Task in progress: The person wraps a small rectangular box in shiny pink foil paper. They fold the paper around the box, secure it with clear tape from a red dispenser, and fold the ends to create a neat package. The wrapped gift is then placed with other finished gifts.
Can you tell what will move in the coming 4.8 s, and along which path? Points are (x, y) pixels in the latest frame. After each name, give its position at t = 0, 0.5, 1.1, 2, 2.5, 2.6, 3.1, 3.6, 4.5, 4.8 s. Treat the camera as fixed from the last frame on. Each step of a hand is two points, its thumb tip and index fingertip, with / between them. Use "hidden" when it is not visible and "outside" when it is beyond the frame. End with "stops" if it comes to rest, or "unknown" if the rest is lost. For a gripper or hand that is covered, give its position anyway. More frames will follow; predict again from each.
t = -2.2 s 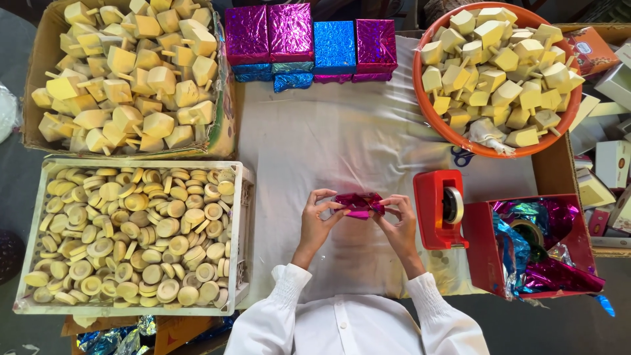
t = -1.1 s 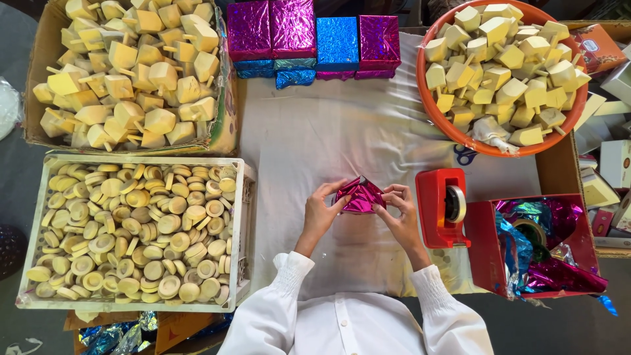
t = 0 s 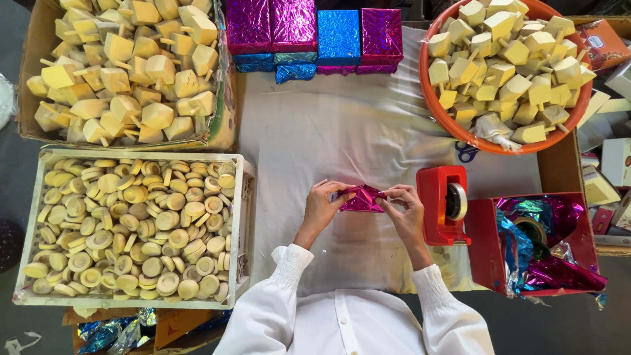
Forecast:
left hand: (353, 194)/(353, 188) (352, 193)/(350, 190) (352, 194)/(352, 191) (353, 210)/(358, 198) (362, 216)/(351, 189) (356, 205)/(327, 172) (360, 207)/(339, 177) (362, 210)/(345, 181) (355, 205)/(361, 194) (357, 205)/(357, 196)
right hand: (378, 200)/(383, 193) (377, 207)/(376, 198) (373, 200)/(380, 188) (374, 209)/(373, 197) (375, 209)/(369, 200) (375, 208)/(370, 199) (374, 209)/(373, 196) (368, 204)/(380, 181) (368, 202)/(376, 181) (365, 206)/(373, 183)

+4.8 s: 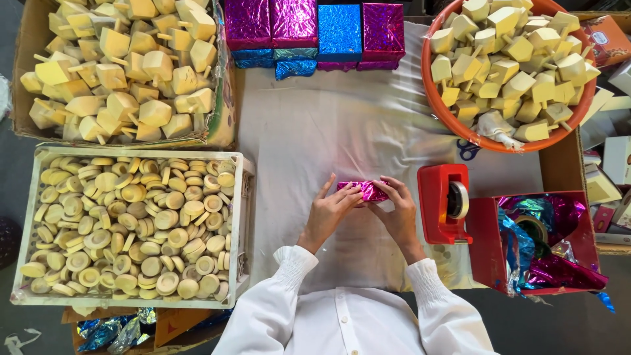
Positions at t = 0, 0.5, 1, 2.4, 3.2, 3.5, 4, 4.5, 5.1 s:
left hand: (358, 202)/(359, 194) (354, 209)/(358, 199) (357, 205)/(358, 198) (353, 194)/(361, 184) (352, 198)/(360, 181) (353, 186)/(329, 153) (358, 191)/(343, 163) (358, 189)/(345, 170) (360, 197)/(345, 177)
right hand: (367, 203)/(375, 180) (368, 202)/(374, 180) (367, 201)/(374, 180) (367, 190)/(379, 166) (364, 185)/(381, 164) (365, 184)/(382, 162) (364, 186)/(381, 164) (425, 191)/(437, 181) (460, 230)/(469, 231)

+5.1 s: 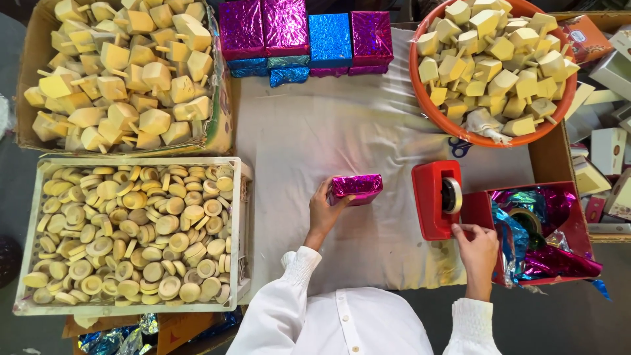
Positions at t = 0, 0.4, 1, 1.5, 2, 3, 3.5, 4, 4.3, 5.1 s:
piece of clear tape: (456, 221) (464, 217) (463, 239) (461, 246) (401, 245) (363, 194) (364, 194) hidden hidden hidden
right hand: (454, 226)/(462, 227) (468, 224)/(467, 223) (461, 246)/(481, 240) (456, 244)/(466, 251) (395, 246)/(405, 244) (361, 191)/(374, 193) (364, 190)/(375, 198) (364, 190)/(371, 190) (367, 191)/(373, 190) (402, 182)/(385, 201)

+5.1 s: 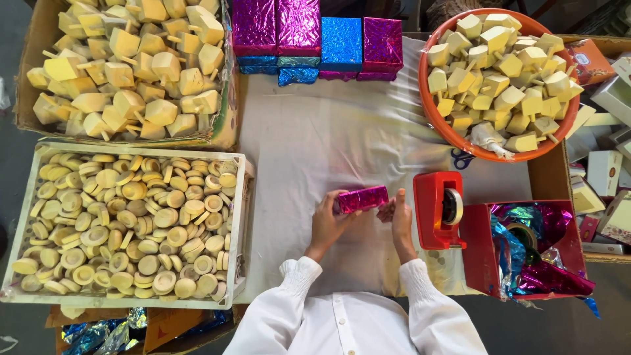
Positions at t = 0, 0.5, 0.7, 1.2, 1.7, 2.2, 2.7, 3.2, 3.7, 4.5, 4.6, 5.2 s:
pink foil-wrapped box: (362, 200) (352, 200) (353, 200) (351, 196) (353, 201) (356, 197) (362, 198) (356, 196) (354, 198) (355, 207) (356, 208) (360, 171)
left hand: (359, 210)/(343, 191) (336, 238)/(347, 220) (349, 235)/(346, 212) (351, 211)/(347, 189) (355, 219)/(343, 192) (336, 227)/(306, 198) (336, 214)/(327, 197) (355, 215)/(345, 183) (354, 218)/(340, 185) (335, 220)/(318, 208) (331, 219)/(313, 207) (316, 209)/(301, 198)
right hand: (402, 191)/(385, 209) (371, 233)/(376, 220) (380, 225)/(387, 210) (351, 217)/(357, 195) (366, 199)/(369, 181) (381, 207)/(387, 203) (379, 216)/(384, 209) (359, 209)/(370, 185) (359, 210)/(370, 185) (380, 217)/(382, 207) (382, 219)/(382, 210) (380, 190)/(375, 190)

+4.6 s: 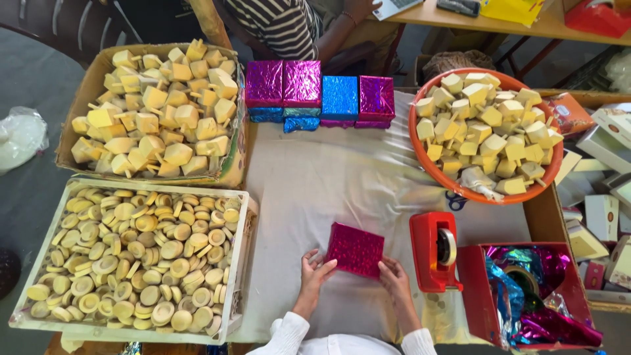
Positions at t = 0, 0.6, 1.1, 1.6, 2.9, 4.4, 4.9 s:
pink foil-wrapped box: (355, 250) (357, 215) (358, 125) (358, 106) (347, 97) stops
white cloth: (478, 181) (478, 181) (478, 181) (478, 181) (478, 181) (479, 184) (433, 209)
left hand: (332, 261)/(315, 250) (318, 251)/(305, 240) (328, 261)/(319, 246) (331, 263)/(323, 250) (328, 268)/(320, 251) (347, 264)/(354, 267) (356, 254)/(362, 252)
right hand: (382, 264)/(382, 256) (379, 235)/(374, 235) (370, 145)/(368, 146) (355, 137)/(361, 138) (334, 268)/(335, 254) (457, 202)/(465, 186) (438, 208)/(435, 200)

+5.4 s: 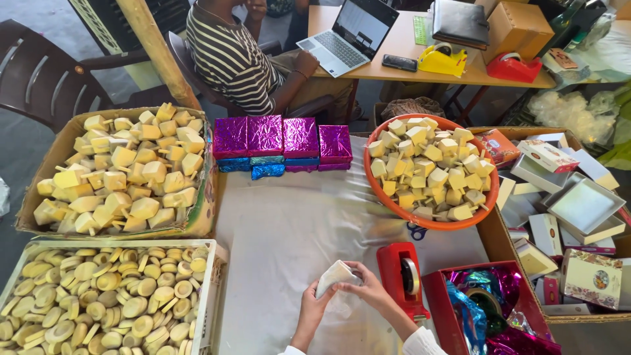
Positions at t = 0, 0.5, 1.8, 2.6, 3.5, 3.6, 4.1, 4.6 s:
white cloth: (335, 278) (331, 293) (329, 296) (332, 293) (325, 305) (353, 304) (337, 290) (347, 294)
wooden spinning top: hidden hidden (436, 181) (424, 189) (296, 283) (296, 283) (283, 280) (287, 284)
left hand: (335, 284)/(334, 280) (326, 289)/(326, 289) (325, 291)/(326, 291) (326, 291)/(326, 289) (316, 326)/(316, 312) (306, 312)/(306, 302) (316, 298)/(300, 279) (313, 306)/(308, 294)
right hand: (340, 285)/(341, 263) (411, 223)/(413, 212) (432, 201)/(435, 181) (416, 194)/(431, 177) (318, 300)/(318, 289) (346, 300)/(348, 290) (332, 291)/(339, 279) (338, 297)/(339, 284)

